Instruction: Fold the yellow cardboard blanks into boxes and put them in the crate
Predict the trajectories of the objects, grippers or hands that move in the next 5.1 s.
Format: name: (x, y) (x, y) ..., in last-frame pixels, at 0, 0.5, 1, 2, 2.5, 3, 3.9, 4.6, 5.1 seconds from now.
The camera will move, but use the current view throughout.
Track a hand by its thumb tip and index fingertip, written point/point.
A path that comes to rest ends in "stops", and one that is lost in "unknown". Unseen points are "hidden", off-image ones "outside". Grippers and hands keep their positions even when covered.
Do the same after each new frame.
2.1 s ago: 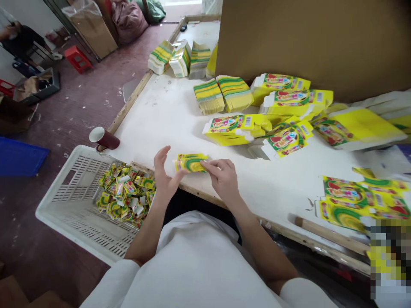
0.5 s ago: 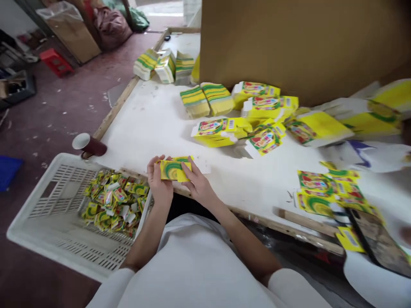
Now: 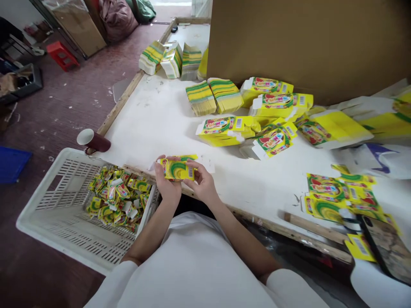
yellow cardboard box blank: (186, 157) (184, 164) (181, 170) (185, 176) (191, 180) (189, 170) (177, 174) hidden hidden
yellow cardboard box blank: hidden hidden (182, 161) (182, 161) (182, 161) (182, 161) (182, 161) (181, 173) (178, 168)
left hand: (158, 161)/(165, 158) (115, 180)/(91, 181) (169, 162)/(177, 158) (190, 186)/(187, 161) (194, 189)/(194, 174) (193, 179)/(176, 157) (160, 162)/(153, 160) (173, 170)/(171, 160) (171, 170)/(174, 160)
right hand: (181, 179)/(183, 164) (194, 174)/(191, 163) (184, 186)/(187, 165) (189, 181)/(182, 173) (194, 174)/(188, 161) (196, 173)/(194, 155) (179, 184)/(187, 156) (188, 184)/(188, 166) (183, 179)/(184, 169)

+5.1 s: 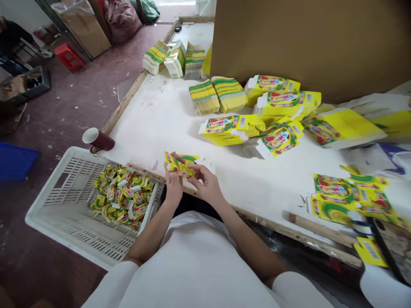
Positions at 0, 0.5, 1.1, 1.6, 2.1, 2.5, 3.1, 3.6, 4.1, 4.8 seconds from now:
yellow cardboard box blank: (180, 166) (188, 166) (194, 177) (188, 164) (183, 169) hidden hidden hidden hidden hidden
yellow cardboard box blank: (190, 159) (190, 159) (190, 159) (188, 161) (186, 162) (186, 163) (186, 166) (179, 171) (191, 171) (190, 174)
left hand: (173, 167)/(177, 158) (183, 174)/(162, 147) (197, 186)/(198, 170) (188, 170)/(170, 155) (164, 160)/(171, 159) (112, 179)/(80, 181) (173, 174)/(160, 164) (166, 159)/(177, 159) (178, 163)/(184, 158) (194, 182)/(191, 160)
right hand: (186, 177)/(187, 167) (204, 170)/(193, 170) (199, 170)/(192, 158) (199, 169)/(200, 152) (186, 178)/(186, 168) (197, 171)/(193, 163) (198, 177)/(195, 162) (186, 188)/(184, 168) (191, 175)/(189, 161) (195, 177)/(192, 163)

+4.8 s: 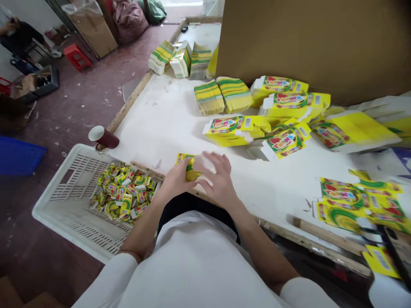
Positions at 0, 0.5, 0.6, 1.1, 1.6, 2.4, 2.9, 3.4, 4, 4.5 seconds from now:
yellow cardboard box blank: (193, 172) (197, 180) (198, 174) (186, 168) (189, 169) hidden hidden hidden hidden hidden
yellow cardboard box blank: (184, 158) (184, 158) (184, 158) (184, 158) (184, 158) (191, 162) (180, 167) (187, 163) (185, 167) (195, 176)
left hand: (196, 181)/(194, 159) (198, 189)/(201, 173) (198, 188)/(201, 166) (165, 155)/(170, 156) (169, 158)/(178, 157) (155, 171)/(142, 166) (168, 156)/(178, 155) (178, 161)/(184, 157) (198, 180)/(184, 147) (205, 185)/(202, 164)
right hand: (197, 176)/(195, 162) (199, 176)/(192, 160) (192, 182)/(192, 159) (192, 177)/(190, 161) (193, 180)/(191, 172) (201, 172)/(199, 159) (187, 186)/(186, 166) (193, 172)/(189, 161) (203, 170)/(191, 171) (196, 165)/(190, 159)

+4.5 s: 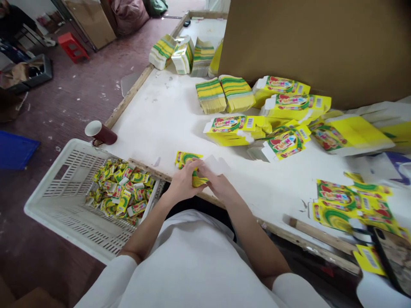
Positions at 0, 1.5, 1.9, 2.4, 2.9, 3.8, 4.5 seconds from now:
yellow cardboard box blank: (198, 177) (190, 169) (113, 181) hidden hidden hidden hidden
yellow cardboard box blank: (186, 158) (186, 158) (186, 158) (190, 162) (180, 175) (196, 160) (202, 175)
left hand: (205, 186)/(203, 164) (171, 156)/(172, 156) (106, 176)/(87, 175) (176, 167)/(172, 159) (170, 159)/(176, 156) (179, 160)/(175, 151) (204, 182)/(199, 161)
right hand: (198, 165)/(191, 159) (189, 179)/(190, 162) (196, 171)/(198, 156) (197, 175)/(203, 153) (185, 188)/(188, 160) (200, 166)/(196, 162) (205, 168)/(193, 161)

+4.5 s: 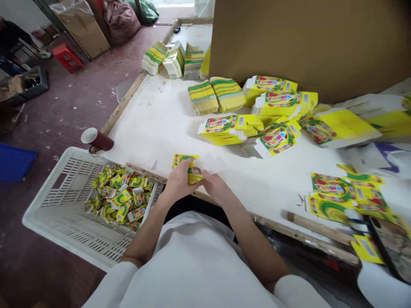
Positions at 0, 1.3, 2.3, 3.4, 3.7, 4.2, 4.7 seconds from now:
yellow cardboard box blank: (195, 175) (184, 172) hidden hidden hidden hidden hidden
yellow cardboard box blank: (182, 160) (182, 160) (186, 165) (182, 163) (186, 166) (190, 177) (190, 170)
left hand: (202, 183)/(196, 162) (162, 156)/(165, 159) (150, 173)/(138, 168) (180, 162)/(181, 160) (180, 168)/(167, 154) (199, 188)/(199, 164) (196, 189)/(200, 172)
right hand: (201, 169)/(189, 163) (191, 182)/(186, 173) (197, 173)/(196, 162) (191, 172)/(190, 166) (201, 168)/(194, 166) (200, 170)/(195, 157) (191, 178)/(190, 161)

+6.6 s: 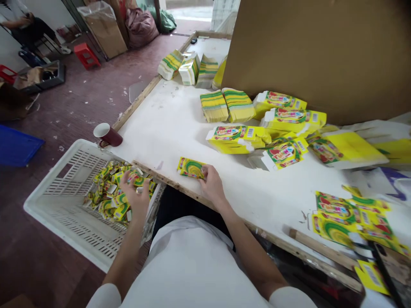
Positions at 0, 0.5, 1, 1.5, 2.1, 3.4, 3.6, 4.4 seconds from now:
yellow cardboard box blank: (192, 169) (187, 173) (192, 173) (194, 176) (198, 181) (199, 171) (193, 175) hidden
left hand: (148, 180)/(129, 173) (180, 157)/(186, 158) (190, 168)/(188, 165) (200, 190)/(198, 163) (202, 190)/(204, 172) (184, 159)/(188, 161) (178, 161)/(182, 163) (137, 175)/(126, 171)
right hand: (201, 179)/(201, 168) (187, 190)/(192, 172) (198, 175)/(197, 175) (200, 180)/(198, 169) (201, 172)/(194, 165) (200, 181)/(198, 173) (195, 185)/(196, 173) (200, 178)/(199, 168)

